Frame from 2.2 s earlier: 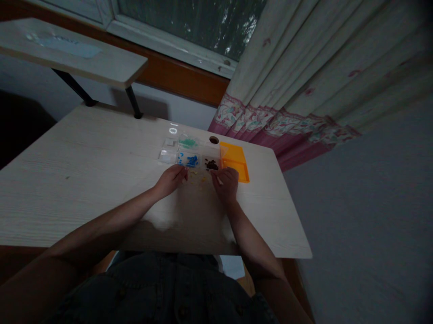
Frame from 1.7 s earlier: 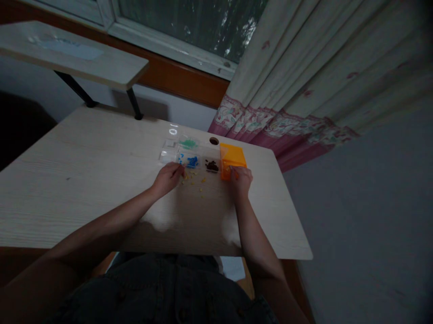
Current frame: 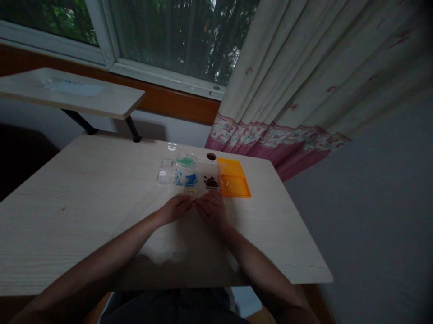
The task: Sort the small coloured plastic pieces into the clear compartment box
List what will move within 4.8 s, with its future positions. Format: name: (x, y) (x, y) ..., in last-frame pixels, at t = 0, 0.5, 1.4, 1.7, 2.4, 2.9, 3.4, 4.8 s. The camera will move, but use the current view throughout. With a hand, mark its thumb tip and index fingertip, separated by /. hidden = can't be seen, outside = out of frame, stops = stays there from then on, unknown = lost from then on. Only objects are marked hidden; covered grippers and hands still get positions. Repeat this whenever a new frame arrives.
small white plastic piece: (194, 202) (200, 199) (229, 183) (229, 182) hidden hidden hidden hidden
small white plastic piece: hidden hidden hidden hidden hidden (189, 193) (192, 197) (231, 181)
left hand: (194, 198)/(187, 210) (193, 197)/(188, 211) (184, 193)/(184, 191) (186, 199)/(184, 194) (186, 198)/(183, 195) (188, 193)/(184, 197) (191, 195)/(187, 202) (186, 198)/(186, 193)
right hand: (196, 205)/(193, 203) (202, 200)/(201, 200) (230, 183)/(227, 184) (230, 183)/(226, 183) (229, 183)/(226, 184) (212, 192)/(209, 190) (194, 203)/(192, 201) (233, 183)/(230, 180)

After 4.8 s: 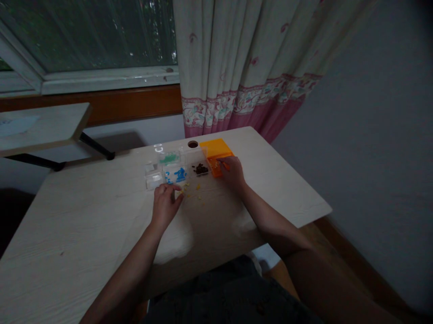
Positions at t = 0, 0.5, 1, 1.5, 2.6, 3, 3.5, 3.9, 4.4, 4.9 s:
small white plastic piece: hidden hidden (183, 190) (193, 186) (221, 161) hidden hidden hidden hidden hidden
small white plastic piece: hidden hidden hidden hidden hidden hidden hidden (184, 190) (187, 191) (220, 160)
left hand: (182, 194)/(180, 189) (181, 193)/(180, 192) (180, 189)/(180, 196) (182, 191)/(184, 196) (195, 204)/(200, 194) (195, 204)/(196, 199) (194, 202)/(195, 200) (182, 190)/(182, 196) (184, 191)/(186, 197) (178, 188)/(183, 188)
right hand: (221, 163)/(217, 161) (217, 165)/(212, 162) (188, 198)/(182, 192) (194, 187)/(195, 186) (219, 160)/(218, 161) (218, 161)/(216, 162) (213, 167)/(210, 166) (191, 197)/(185, 191) (191, 195)/(187, 193) (219, 161)/(218, 162)

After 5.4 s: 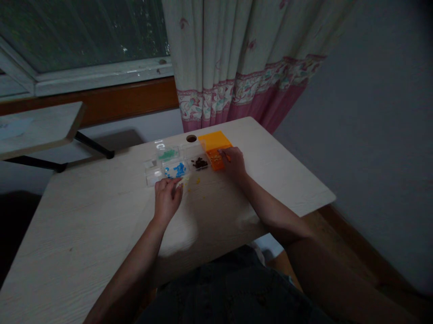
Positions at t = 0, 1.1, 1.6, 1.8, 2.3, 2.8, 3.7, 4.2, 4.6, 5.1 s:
small white plastic piece: hidden hidden (181, 185) (182, 186) (189, 184) (221, 153) (219, 155) hidden hidden hidden
left hand: (181, 186)/(181, 180) (186, 190)/(186, 189) (181, 185)/(181, 184) (181, 185)/(181, 180) (180, 185)/(181, 180) (188, 191)/(190, 180) (186, 190)/(186, 184) (185, 188)/(185, 187) (180, 185)/(181, 184) (183, 186)/(184, 186)
right hand: (221, 152)/(219, 154) (218, 153)/(216, 156) (192, 187)/(188, 183) (189, 192)/(184, 186) (191, 187)/(190, 186) (221, 152)/(221, 154) (218, 154)/(217, 157) (217, 155)/(215, 158) (191, 188)/(187, 184) (190, 189)/(188, 188)

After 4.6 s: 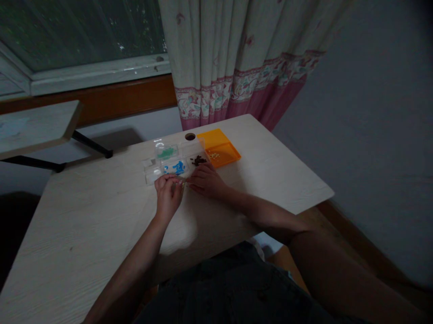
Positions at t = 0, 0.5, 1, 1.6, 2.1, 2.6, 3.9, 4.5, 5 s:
small white plastic piece: (183, 183) (185, 184) (206, 159) (220, 149) (218, 151) hidden hidden hidden hidden
left hand: (179, 183)/(180, 183) (182, 184)/(183, 185) (176, 181)/(178, 183) (174, 182)/(176, 180) (185, 189)/(181, 186) (184, 187)/(183, 187) (183, 186)/(183, 186) (170, 182)/(174, 178) (186, 189)/(178, 195)
right hand: (191, 186)/(186, 182) (189, 187)/(187, 186) (206, 162)/(205, 162) (219, 150)/(219, 154) (217, 151)/(216, 155) (211, 157)/(210, 158) (210, 158)/(210, 158) (217, 153)/(216, 154) (215, 155)/(214, 156)

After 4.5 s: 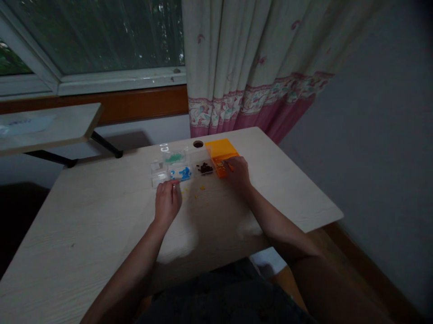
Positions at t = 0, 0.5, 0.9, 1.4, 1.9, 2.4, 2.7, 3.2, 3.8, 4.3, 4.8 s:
small white plastic piece: hidden hidden hidden (186, 187) (193, 189) (192, 190) (191, 191) (214, 167) (224, 158) hidden hidden
left hand: (176, 187)/(180, 184) (191, 196)/(182, 201) (189, 194)/(186, 197) (184, 189)/(184, 192) (191, 189)/(193, 191) (191, 188)/(192, 197) (190, 189)/(192, 200) (188, 187)/(194, 194) (179, 185)/(185, 189) (186, 194)/(185, 188) (189, 195)/(191, 193)
right hand: (224, 162)/(223, 163) (222, 164)/(220, 165) (216, 168)/(215, 169) (211, 172)/(210, 171) (200, 189)/(196, 185) (196, 193)/(192, 191) (196, 193)/(194, 192) (216, 168)/(215, 167) (228, 159)/(225, 158) (226, 160)/(223, 159) (206, 183)/(200, 180)

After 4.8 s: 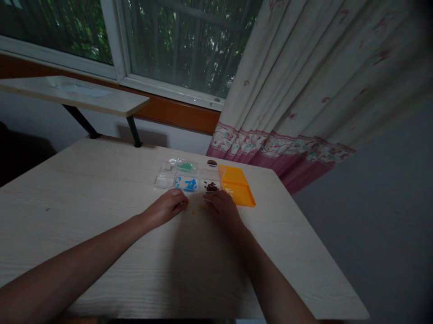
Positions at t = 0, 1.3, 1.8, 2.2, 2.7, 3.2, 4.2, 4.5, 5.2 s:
small yellow plastic piece: hidden hidden hidden (190, 209) (171, 182) (164, 177) (163, 181) (163, 181) hidden
small yellow plastic piece: hidden hidden hidden hidden hidden hidden (193, 208) (192, 207) (166, 176)
left hand: (187, 206)/(189, 205) (187, 207)/(191, 204) (189, 211)/(194, 207) (189, 209)/(191, 209) (171, 181)/(170, 181) (163, 175)/(162, 175) (191, 211)/(194, 207) (189, 207)/(191, 206) (165, 176)/(164, 175)
right hand: (209, 201)/(204, 196) (199, 214)/(195, 211) stops

